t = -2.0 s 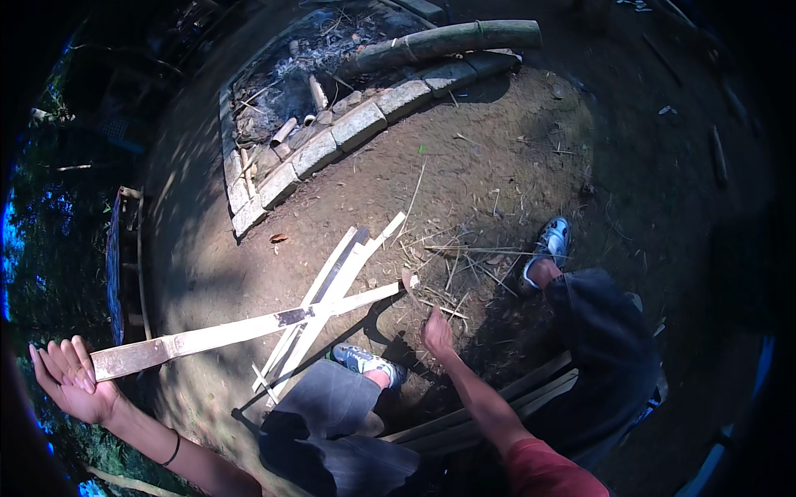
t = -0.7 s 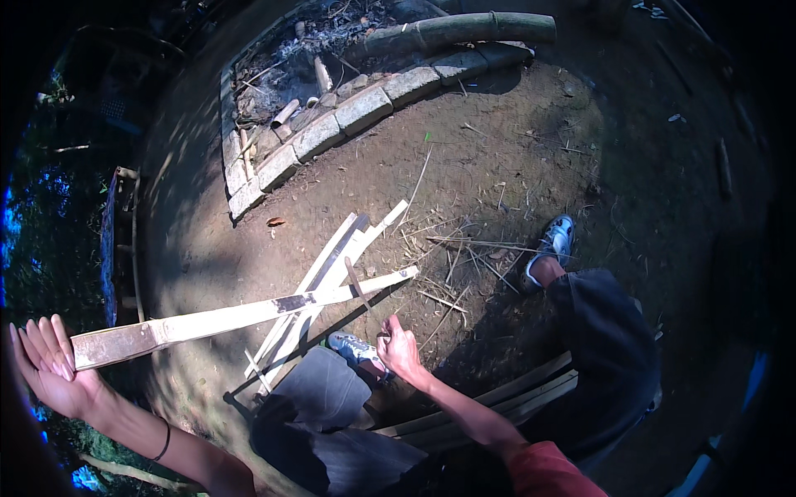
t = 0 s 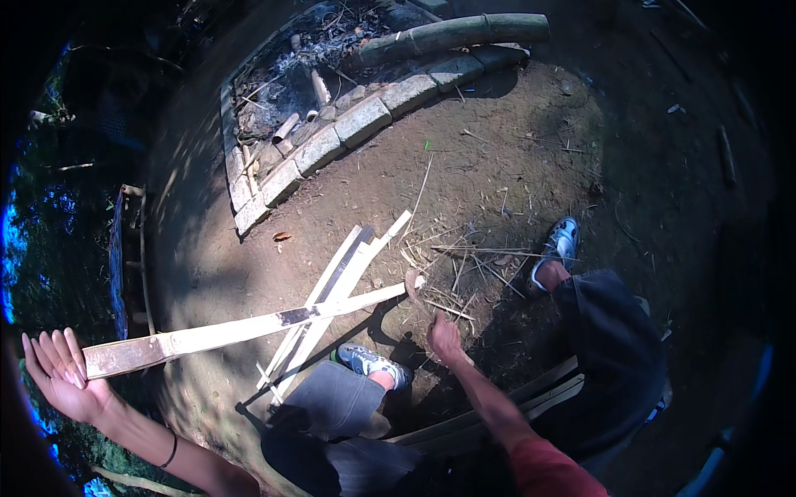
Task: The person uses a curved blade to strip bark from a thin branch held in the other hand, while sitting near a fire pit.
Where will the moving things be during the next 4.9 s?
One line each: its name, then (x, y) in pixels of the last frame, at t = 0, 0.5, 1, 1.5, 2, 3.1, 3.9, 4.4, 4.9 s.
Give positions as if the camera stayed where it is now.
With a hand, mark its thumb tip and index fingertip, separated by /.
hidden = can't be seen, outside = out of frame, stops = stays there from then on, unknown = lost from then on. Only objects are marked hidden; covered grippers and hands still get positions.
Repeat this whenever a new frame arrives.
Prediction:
long split bamboo strip with a dark patch: (246, 328) (250, 325) (211, 384) (188, 473) outside outside outside outside outside
curved sickle with wooden handle: (422, 307) (424, 309) (290, 373) (288, 399) (310, 402) (299, 392) (292, 403) (272, 422) (310, 394)
right hand: (429, 326)/(436, 321) (429, 329)/(435, 324) (306, 408)/(309, 398) (311, 439)/(314, 428) (319, 438)/(322, 430) (310, 429)/(313, 419) (308, 431)/(311, 427) (292, 450)/(295, 435) (326, 427)/(331, 420)

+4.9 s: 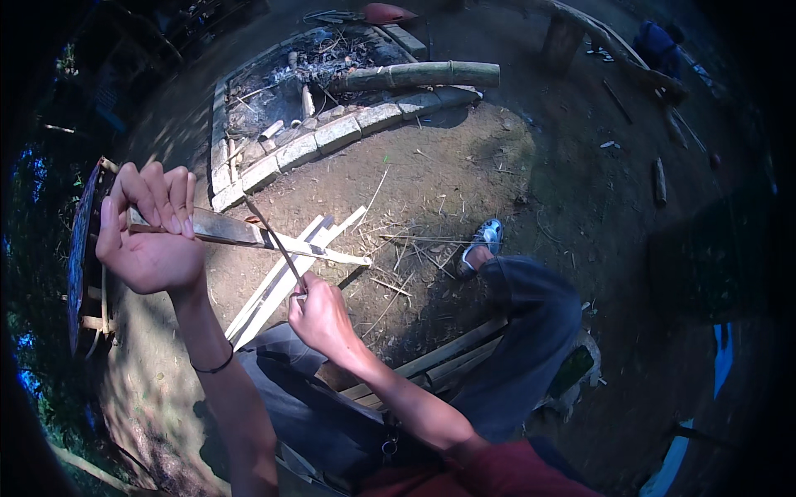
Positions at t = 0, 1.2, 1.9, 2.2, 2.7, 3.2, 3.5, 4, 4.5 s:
long split bamboo strip with a dark patch: (259, 237) (188, 221) (203, 244) (194, 246) (228, 229) (232, 232) (240, 224) (237, 221) (229, 224)
curved sickle with wooden handle: (290, 263) (335, 263) (334, 267) (324, 255) (308, 272) (273, 271) (309, 265) (318, 267) (320, 271)
left hand: (105, 198)/(144, 219) (102, 173)/(138, 203) (125, 122)/(152, 152) (108, 150)/(139, 174) (107, 153)/(132, 173) (105, 154)/(121, 184) (112, 142)/(129, 171) (106, 144)/(123, 164) (97, 168)/(109, 196)
right hand: (296, 295)/(300, 292) (328, 293)/(333, 292) (328, 294)/(332, 290) (319, 284)/(323, 279) (300, 296)/(310, 292) (279, 294)/(280, 296) (305, 283)/(308, 289) (316, 281)/(319, 287) (320, 287)/(326, 289)

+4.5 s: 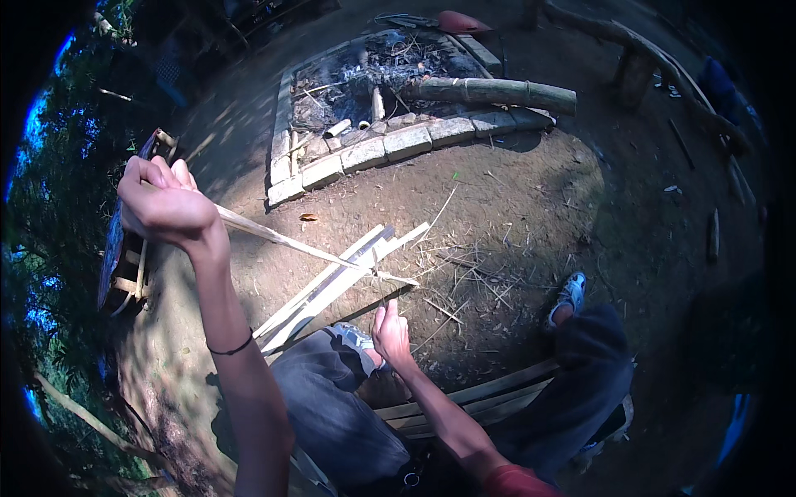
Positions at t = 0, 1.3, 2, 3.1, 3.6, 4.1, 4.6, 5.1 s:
long split bamboo strip with a dark patch: (298, 246) (300, 243) (304, 240) (319, 256) (315, 259) (311, 260) (294, 259) (285, 263)
curved sickle with wooden handle: (381, 291) (399, 290) (406, 294) (375, 290) (387, 295) (379, 298) (344, 295) (396, 287)
left hand: (138, 159)/(152, 194) (140, 166)/(149, 191) (144, 166)/(154, 189) (124, 213)/(148, 239) (123, 219)/(142, 245) (117, 221)/(135, 244) (123, 217)/(142, 239) (123, 226)/(142, 245)
right hand: (379, 308)/(384, 309) (395, 308)/(401, 309) (404, 304)/(412, 305) (373, 310)/(380, 310) (384, 310)/(391, 311) (377, 315)/(383, 316) (349, 317)/(361, 312) (392, 309)/(402, 298)

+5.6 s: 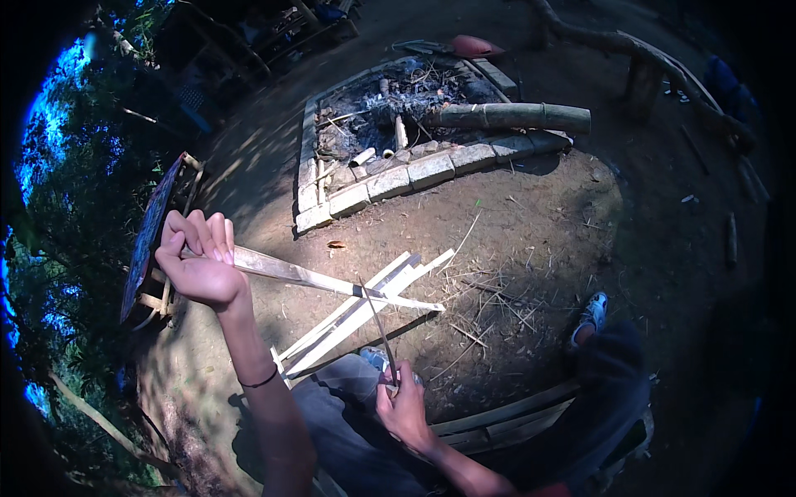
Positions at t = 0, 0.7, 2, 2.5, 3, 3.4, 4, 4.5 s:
long split bamboo strip with a dark patch: (321, 281) (338, 283) (346, 281) (352, 281) (338, 283) (338, 283) (339, 285) (320, 295)
curved sickle with wooden handle: (386, 344) (388, 355) (403, 356) (395, 350) (378, 350) (385, 349) (384, 348) (368, 331)
left hand: (172, 229)/(193, 248) (171, 235)/(183, 253) (179, 217)/(195, 242) (184, 212)/(204, 235) (191, 211)/(209, 231) (190, 215)/(207, 234) (181, 220)/(197, 238) (160, 249)/(173, 268)
right hand: (381, 382)/(391, 370) (388, 398)/(400, 381) (397, 394)/(409, 381) (393, 390)/(404, 377) (386, 397)/(397, 383) (387, 393)/(397, 382) (389, 383)/(397, 372) (374, 355)/(385, 350)

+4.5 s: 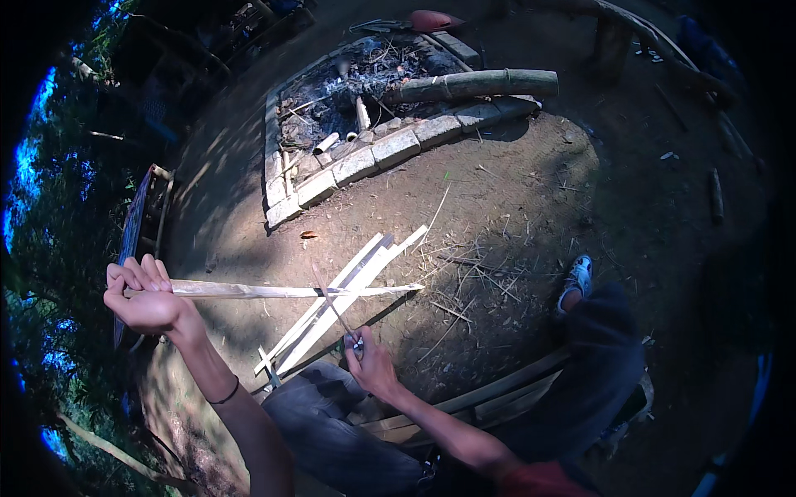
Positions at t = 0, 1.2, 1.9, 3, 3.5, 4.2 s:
long split bamboo strip with a dark patch: (276, 292) (280, 273) (274, 274) (279, 255) (280, 256) (287, 244)
curved sickle with wooden handle: (342, 321) (416, 298) (371, 297) (392, 287) (403, 292) (414, 296)
left hand: (116, 271)/(131, 287) (117, 223)/(136, 239) (115, 224)/(129, 239) (125, 191)/(140, 205) (124, 187)/(141, 202) (131, 164)/(143, 171)
right hand: (350, 344)/(361, 338) (405, 320)/(414, 318) (373, 315)/(381, 315) (395, 301)/(403, 300) (402, 301)/(411, 298) (408, 304)/(415, 301)

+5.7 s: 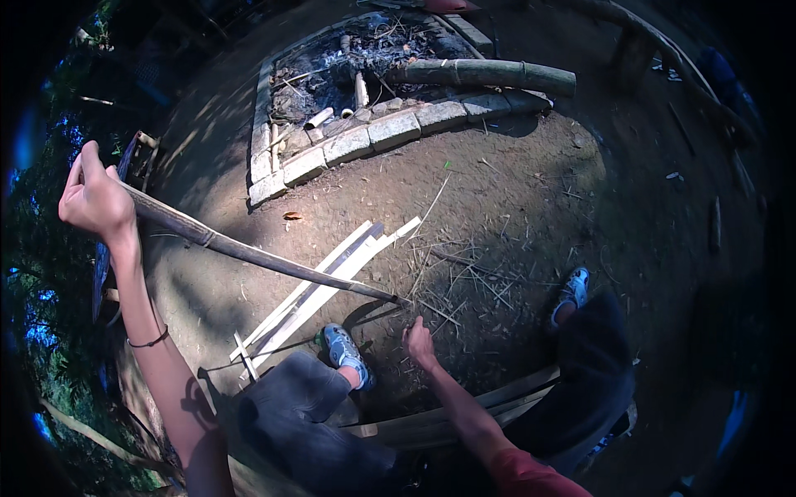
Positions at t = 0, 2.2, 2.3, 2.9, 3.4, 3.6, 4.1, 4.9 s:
long split bamboo strip with a dark patch: (255, 256) (232, 279) (223, 275) (233, 268) (253, 242) (244, 245) (227, 252) (221, 255)
curved sickle with wooden handle: (410, 313) (396, 309) (396, 307) (374, 318) (380, 302) (373, 304) (382, 314) (380, 316)
left hand: (90, 142)/(101, 143) (240, 251)/(282, 279) (228, 246)/(272, 274) (224, 239)/(250, 265) (253, 218)/(270, 229) (241, 220)/(258, 232) (220, 220)/(245, 246) (214, 224)/(238, 250)
right hand: (406, 329)/(416, 325) (397, 327)/(410, 320) (394, 327)/(409, 319) (371, 325)/(384, 321) (376, 319)/(388, 306) (369, 316)/(380, 306) (381, 327)/(387, 326) (384, 336)/(393, 332)

